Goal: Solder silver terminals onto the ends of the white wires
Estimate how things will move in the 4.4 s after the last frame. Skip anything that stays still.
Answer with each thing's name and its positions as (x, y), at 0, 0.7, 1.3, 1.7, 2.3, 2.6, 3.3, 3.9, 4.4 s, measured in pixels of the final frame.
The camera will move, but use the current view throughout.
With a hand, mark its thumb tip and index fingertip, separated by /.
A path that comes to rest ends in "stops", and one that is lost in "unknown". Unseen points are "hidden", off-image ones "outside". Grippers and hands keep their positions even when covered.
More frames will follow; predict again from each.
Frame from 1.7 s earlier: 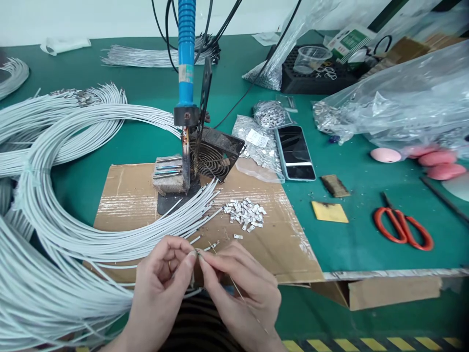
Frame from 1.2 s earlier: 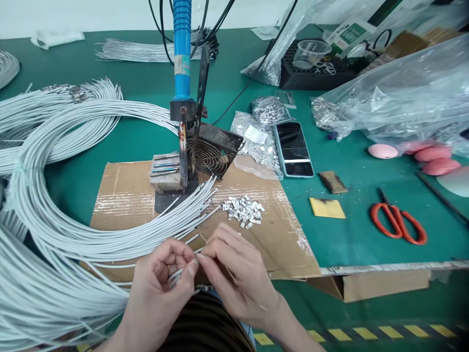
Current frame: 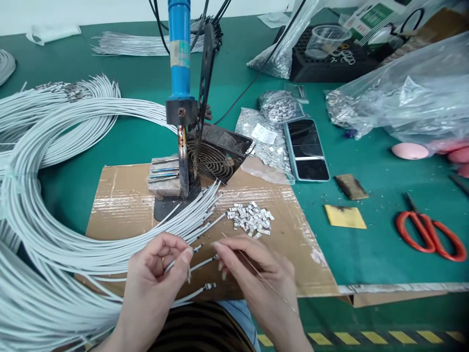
white wire: (171, 266) (175, 267) (173, 266) (175, 263) (175, 258) (176, 256) (165, 233) (163, 220) (163, 216)
small silver terminal: (215, 245) (199, 248) (220, 245) (204, 244) (200, 242) (201, 244) (189, 219) (186, 205) (187, 202)
thin solder wire: (260, 274) (246, 282) (264, 274) (256, 268) (247, 271) (246, 275) (234, 251) (230, 243) (233, 239)
left hand: (199, 251)/(189, 255) (202, 247)/(191, 257) (205, 253)/(191, 261) (204, 255)/(193, 258) (201, 252)/(194, 254) (201, 249)/(195, 253) (182, 220)/(181, 227) (182, 209)/(180, 213) (182, 203)/(181, 206)
right hand: (216, 244)/(212, 248) (200, 253)/(190, 258) (219, 250)/(214, 249) (205, 240)/(202, 245) (205, 243)/(197, 239) (215, 241)/(201, 231) (227, 226)/(225, 247) (203, 214)/(204, 229) (202, 211)/(205, 224)

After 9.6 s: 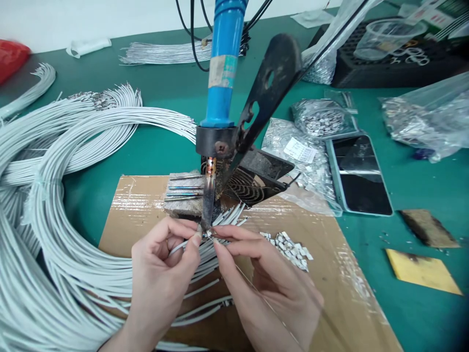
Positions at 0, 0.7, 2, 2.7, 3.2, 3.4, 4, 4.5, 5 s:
white wire: (178, 247) (179, 248) (203, 334) (238, 332) stops
white wire: hidden hidden (206, 289) (198, 307) outside outside (208, 336) outside outside
small silver terminal: (207, 234) (208, 234) (255, 350) (268, 323) stops
thin solder wire: (259, 294) (258, 295) (386, 311) (377, 331) outside outside outside outside outside
left hand: (201, 237)/(200, 241) (200, 236)/(199, 240) (219, 325)/(228, 343) (172, 303)/(183, 309) outside outside (217, 322)/(210, 340) (225, 343)/outside (218, 340)/outside
right hand: (219, 242)/(219, 260) (218, 242)/(218, 255) (420, 294)/(340, 273) (391, 300)/(309, 285) (303, 315)/(281, 324) (279, 320)/(264, 336) (222, 329)/(218, 327) (238, 332)/outside (238, 305)/(243, 336)

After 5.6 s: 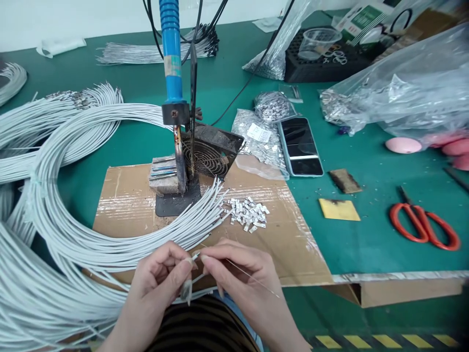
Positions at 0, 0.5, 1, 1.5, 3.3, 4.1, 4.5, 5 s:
white wire: (185, 264) (193, 273) (183, 281) (173, 292) (176, 280) (177, 282) (174, 289) (174, 287)
thin solder wire: (245, 273) hidden hidden hidden hidden (249, 291) (246, 284) (265, 299)
red-handled scissors: (419, 220) (419, 220) (363, 245) (237, 308) (416, 218) stops
left hand: (196, 254)/(191, 274) (208, 266)/(204, 274) (201, 265)/(205, 276) (207, 273)/(203, 277) (198, 261)/(189, 275) (200, 266)/(192, 284) (207, 277)/(192, 288) (203, 278)/(196, 290)
right hand: (202, 257)/(194, 262) (380, 206)/(365, 212) (324, 232)/(332, 247) (221, 283)/(244, 304) (412, 215)/(346, 232) (201, 269)/(191, 262) (202, 276)/(197, 280) (207, 278)/(197, 293)

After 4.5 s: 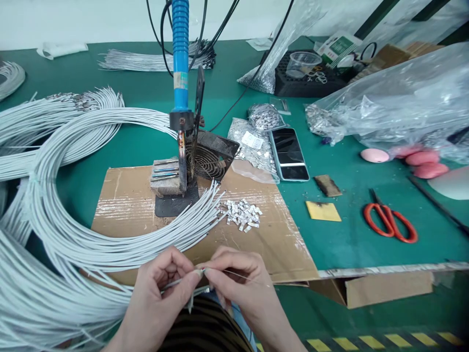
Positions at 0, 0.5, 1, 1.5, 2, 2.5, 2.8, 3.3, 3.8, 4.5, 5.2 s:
white wire: (176, 283) (175, 282) (173, 275) (170, 271) (174, 270) (164, 255) (163, 254) (167, 257) (169, 254) (170, 246) (165, 230)
small silver terminal: hidden hidden hidden hidden hidden (243, 229) (243, 226) (246, 226) (194, 239) (194, 235) (189, 220)
thin solder wire: (242, 277) (259, 289) (235, 288) (238, 275) (263, 274) (282, 273) (280, 273) (288, 252) (237, 251) (237, 244) (216, 229)
left hand: (206, 272)/(191, 283) (202, 274)/(195, 285) (194, 254)/(189, 281) (196, 256)/(188, 262) (198, 254)/(190, 263) (191, 240)/(182, 248) (191, 241)/(181, 247) (194, 245)/(185, 251) (190, 242)/(185, 248) (196, 241)/(187, 244) (189, 221)/(180, 227)
right hand: (202, 270)/(197, 275) (206, 273)/(197, 288) (198, 258)/(192, 269) (204, 251)/(196, 268) (207, 249)/(204, 269) (248, 234)/(246, 230) (248, 232)/(243, 230) (247, 222)/(245, 225) (197, 234)/(191, 236) (197, 232)/(190, 231) (226, 221)/(222, 242)

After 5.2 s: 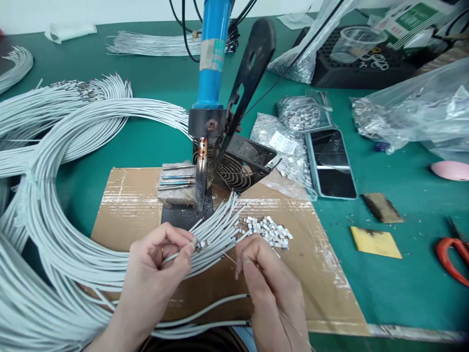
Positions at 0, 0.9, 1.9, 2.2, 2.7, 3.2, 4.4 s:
white wire: (171, 257) (171, 234) stops
small silver terminal: (201, 244) (200, 218) stops
thin solder wire: (236, 262) (256, 271) stops
left hand: (202, 247)/(190, 254) (195, 224)/(189, 227) stops
right hand: (250, 254)/(244, 282) (216, 229)/(218, 243) (217, 227)/(218, 241) (216, 225)/(217, 239) (214, 226)/(217, 240) (215, 224)/(217, 241) (214, 223)/(213, 237)

